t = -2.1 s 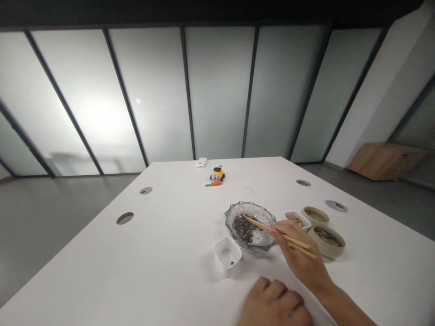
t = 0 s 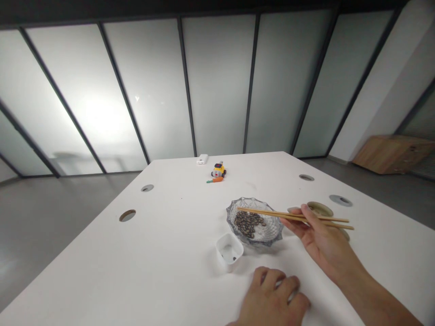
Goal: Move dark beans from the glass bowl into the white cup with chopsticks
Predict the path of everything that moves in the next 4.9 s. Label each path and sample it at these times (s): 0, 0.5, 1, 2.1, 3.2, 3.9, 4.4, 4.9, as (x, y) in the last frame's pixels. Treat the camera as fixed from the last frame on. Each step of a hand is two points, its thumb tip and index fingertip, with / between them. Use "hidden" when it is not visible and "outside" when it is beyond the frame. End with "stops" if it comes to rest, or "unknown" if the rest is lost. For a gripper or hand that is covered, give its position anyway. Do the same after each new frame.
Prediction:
pair of wooden chopsticks: (294, 216) (303, 226) (316, 240) (306, 244) (308, 235) (288, 233) (296, 232) (292, 234)
small white square cup: (230, 251) (230, 251) (230, 251) (230, 251) (230, 251) (227, 246) (226, 240) (228, 241)
dark bean: hidden hidden hidden (254, 244) (234, 240) hidden hidden hidden
left hand: outside/(303, 305) outside/(301, 305) outside/(300, 307) outside/(302, 307) outside/(301, 307) (229, 256)/(220, 226) (229, 252)/(221, 228) (231, 257)/(225, 230)

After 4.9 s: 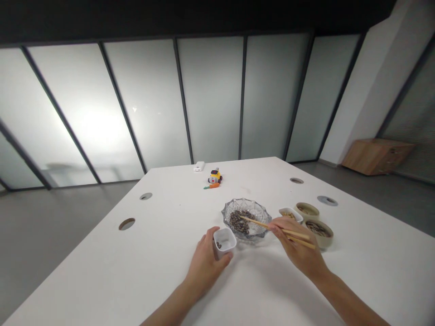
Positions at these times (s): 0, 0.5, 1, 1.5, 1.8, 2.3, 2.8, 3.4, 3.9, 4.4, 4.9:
pair of wooden chopsticks: (279, 230) (272, 234) (271, 228) (278, 227) (285, 223) (283, 217) (280, 222) (276, 227) (270, 236) stops
right hand: (273, 225)/(270, 230) (265, 230)/(261, 234) (267, 230)/(263, 229) (271, 224)/(268, 226) (281, 216)/(275, 219) (289, 209)/(283, 215) unknown

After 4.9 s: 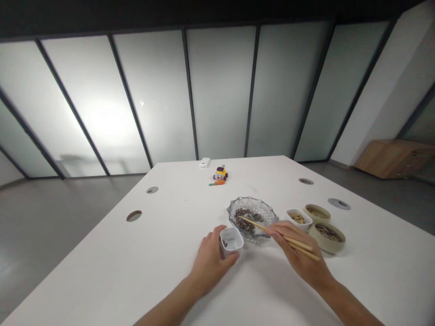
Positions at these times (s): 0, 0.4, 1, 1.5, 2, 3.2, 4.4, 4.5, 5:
pair of wooden chopsticks: (279, 235) (273, 238) (275, 237) (286, 233) (284, 235) (282, 234) (277, 239) (278, 238) (287, 222)
right hand: (274, 233)/(267, 235) (268, 238)/(262, 239) (269, 235)/(264, 236) (280, 228)/(276, 231) (277, 230)/(272, 234) (273, 232)/(269, 234) (270, 236)/(266, 239) (272, 234)/(267, 237) (294, 212)/(290, 220)

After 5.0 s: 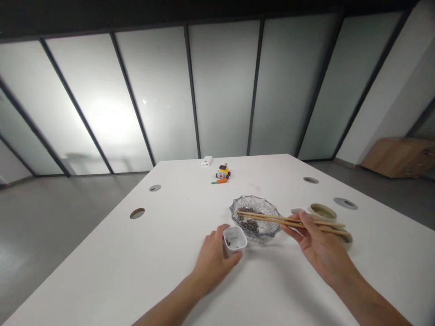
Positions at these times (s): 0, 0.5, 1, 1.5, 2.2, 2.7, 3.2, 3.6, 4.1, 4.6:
pair of wooden chopsticks: (292, 222) (291, 226) (284, 237) (288, 237) (299, 228) (282, 236) (281, 238) (281, 240) (294, 236) (302, 245)
right hand: (300, 212)/(296, 219) (301, 211)/(294, 220) (277, 232)/(274, 237) (281, 231)/(277, 235) (296, 219)/(288, 225) (273, 235)/(269, 235) (272, 235)/(269, 238) (273, 235)/(268, 239) (285, 232)/(278, 234) (294, 233)/(286, 241)

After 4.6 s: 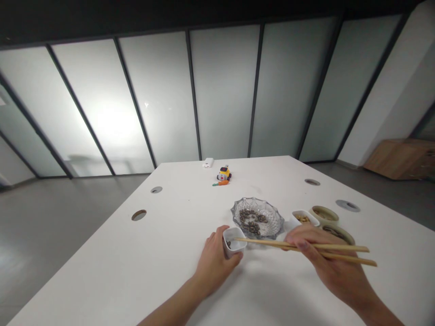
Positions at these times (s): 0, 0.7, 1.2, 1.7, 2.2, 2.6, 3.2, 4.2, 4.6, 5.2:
pair of wooden chopsticks: (304, 247) (284, 239) (282, 235) (281, 235) (297, 223) (295, 221) (293, 228) (292, 234) stops
dark bean: hidden hidden hidden hidden (245, 209) (241, 208) (238, 223) (234, 235) hidden hidden
right hand: (296, 235)/(288, 243) (276, 234)/(270, 237) (277, 234)/(271, 231) (276, 234)/(268, 233) (302, 215)/(297, 219) (304, 212)/(306, 215) (306, 215)/(303, 219) (302, 220)/(294, 227) (303, 219)/(294, 227) (289, 226)/(283, 229)

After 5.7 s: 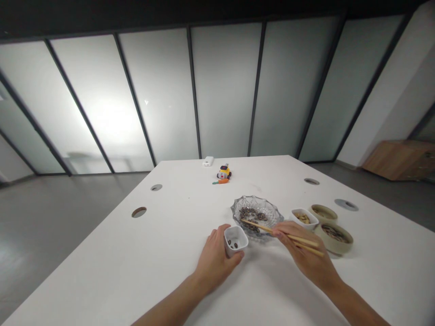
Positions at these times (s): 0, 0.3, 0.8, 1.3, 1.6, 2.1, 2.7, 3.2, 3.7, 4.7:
pair of wooden chopsticks: (283, 235) (285, 234) (280, 237) (280, 235) (280, 237) (282, 236) (281, 238) (282, 237) (288, 234) (295, 230)
right hand: (277, 232)/(273, 235) (280, 230)/(275, 232) (273, 234)/(268, 236) (275, 233)/(269, 233) (273, 235)/(268, 237) (277, 233)/(272, 235) (275, 233)/(270, 237) (277, 234)/(273, 238) (284, 225)/(278, 231) (303, 215)/(297, 223)

